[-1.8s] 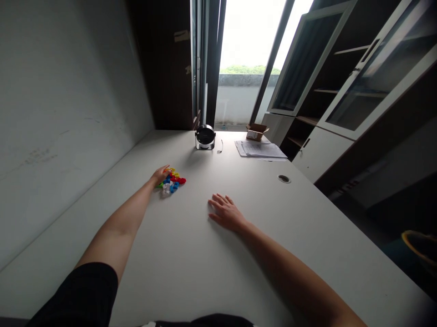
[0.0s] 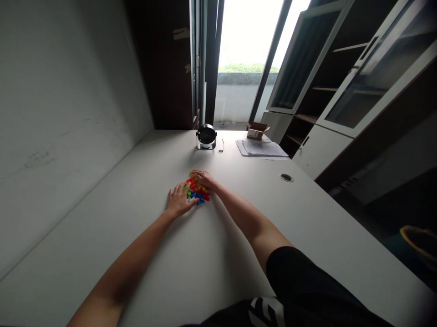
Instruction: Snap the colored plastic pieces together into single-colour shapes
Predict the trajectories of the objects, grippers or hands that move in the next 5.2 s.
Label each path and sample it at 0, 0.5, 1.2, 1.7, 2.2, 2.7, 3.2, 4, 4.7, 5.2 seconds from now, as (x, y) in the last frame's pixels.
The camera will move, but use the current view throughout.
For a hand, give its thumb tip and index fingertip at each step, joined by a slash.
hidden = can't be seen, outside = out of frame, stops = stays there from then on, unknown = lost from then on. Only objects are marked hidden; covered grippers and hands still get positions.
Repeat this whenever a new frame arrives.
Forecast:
pile of colorful plastic pieces: (197, 190) (198, 193) (193, 190) (191, 189) (188, 188) (187, 189) (186, 189) (182, 190) stops
yellow plastic piece: hidden hidden hidden (204, 181) (204, 181) (204, 181) (204, 181) (214, 194) (221, 189) (221, 194)
left hand: (197, 199)/(190, 184) (198, 199)/(194, 185) (211, 200)/(208, 187) (204, 198)/(207, 187) (200, 194)/(201, 191) (204, 196)/(203, 192) (202, 195)/(202, 189) (205, 195)/(208, 190) (215, 192)/(216, 193) (213, 192)/(215, 195)
right hand: (195, 176)/(191, 175) (211, 182)/(205, 181) (214, 197)/(210, 193) (213, 198)/(210, 191) (211, 198)/(211, 196) (210, 195)/(210, 186) (209, 185)/(207, 179) (218, 196)/(215, 195) (225, 192)/(223, 191) (227, 199)/(222, 194)

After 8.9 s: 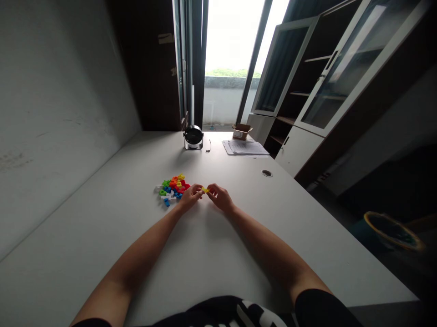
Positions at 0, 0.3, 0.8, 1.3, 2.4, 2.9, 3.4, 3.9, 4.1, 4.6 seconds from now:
right hand: (207, 193)/(207, 190) (207, 193)/(207, 191) (206, 193)/(207, 190) (207, 194)/(207, 191) (206, 195)/(207, 192) (207, 195)/(206, 193) (207, 193)/(207, 193) (209, 193)/(208, 191) (213, 189)/(213, 187) (213, 184)/(212, 183)

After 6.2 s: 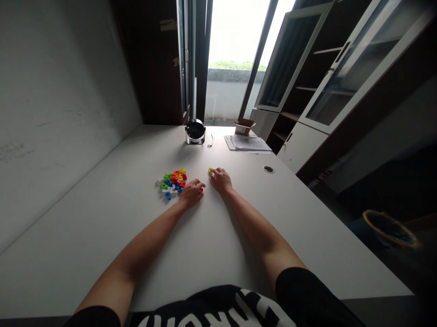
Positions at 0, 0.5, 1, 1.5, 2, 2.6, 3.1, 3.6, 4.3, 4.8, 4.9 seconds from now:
right hand: (213, 176)/(211, 170) (214, 183)/(212, 182) (211, 187)/(210, 187) stops

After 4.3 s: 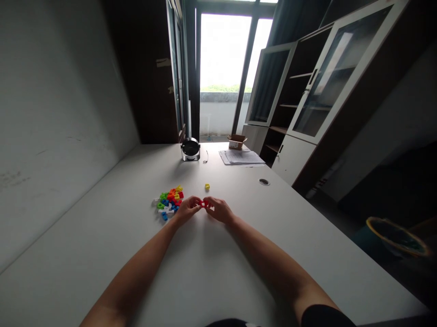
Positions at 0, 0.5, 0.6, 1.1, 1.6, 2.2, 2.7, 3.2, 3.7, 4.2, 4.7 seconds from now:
red plastic piece: (203, 204) (203, 204) (203, 204) (203, 203) (204, 202) (203, 202) (202, 201) (202, 200) (223, 190) (223, 187) (223, 186)
right hand: (208, 207)/(203, 202) (207, 206)/(205, 203) (207, 206)/(205, 203) (206, 206)/(204, 205) (206, 205)/(205, 203) (206, 206)/(206, 202) (204, 204)/(204, 199) (207, 202)/(207, 200) (225, 192)/(225, 193) (221, 194)/(222, 189) (221, 194)/(222, 190)

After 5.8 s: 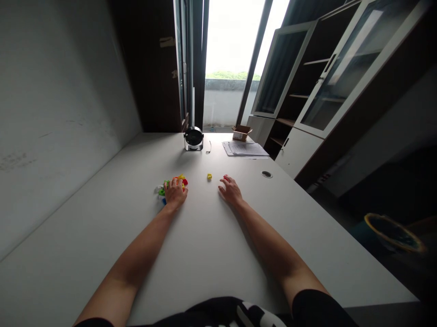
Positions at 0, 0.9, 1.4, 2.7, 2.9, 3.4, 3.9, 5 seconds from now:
orange plastic piece: hidden hidden hidden (181, 184) (201, 187) (202, 191) stops
left hand: (186, 187)/(184, 182) (182, 185)/(179, 182) (172, 186)/(176, 182) (184, 184)/(183, 181) (201, 190)/(200, 187) (202, 195)/(203, 189) (202, 192)/(203, 187) (201, 196)/(201, 190)
right hand: (220, 187)/(220, 181) (220, 187)/(219, 183) (219, 188)/(219, 183) (219, 185)/(218, 184) (217, 185)/(215, 186) (207, 189)/(206, 193) (207, 192)/(208, 192) (206, 193)/(206, 190)

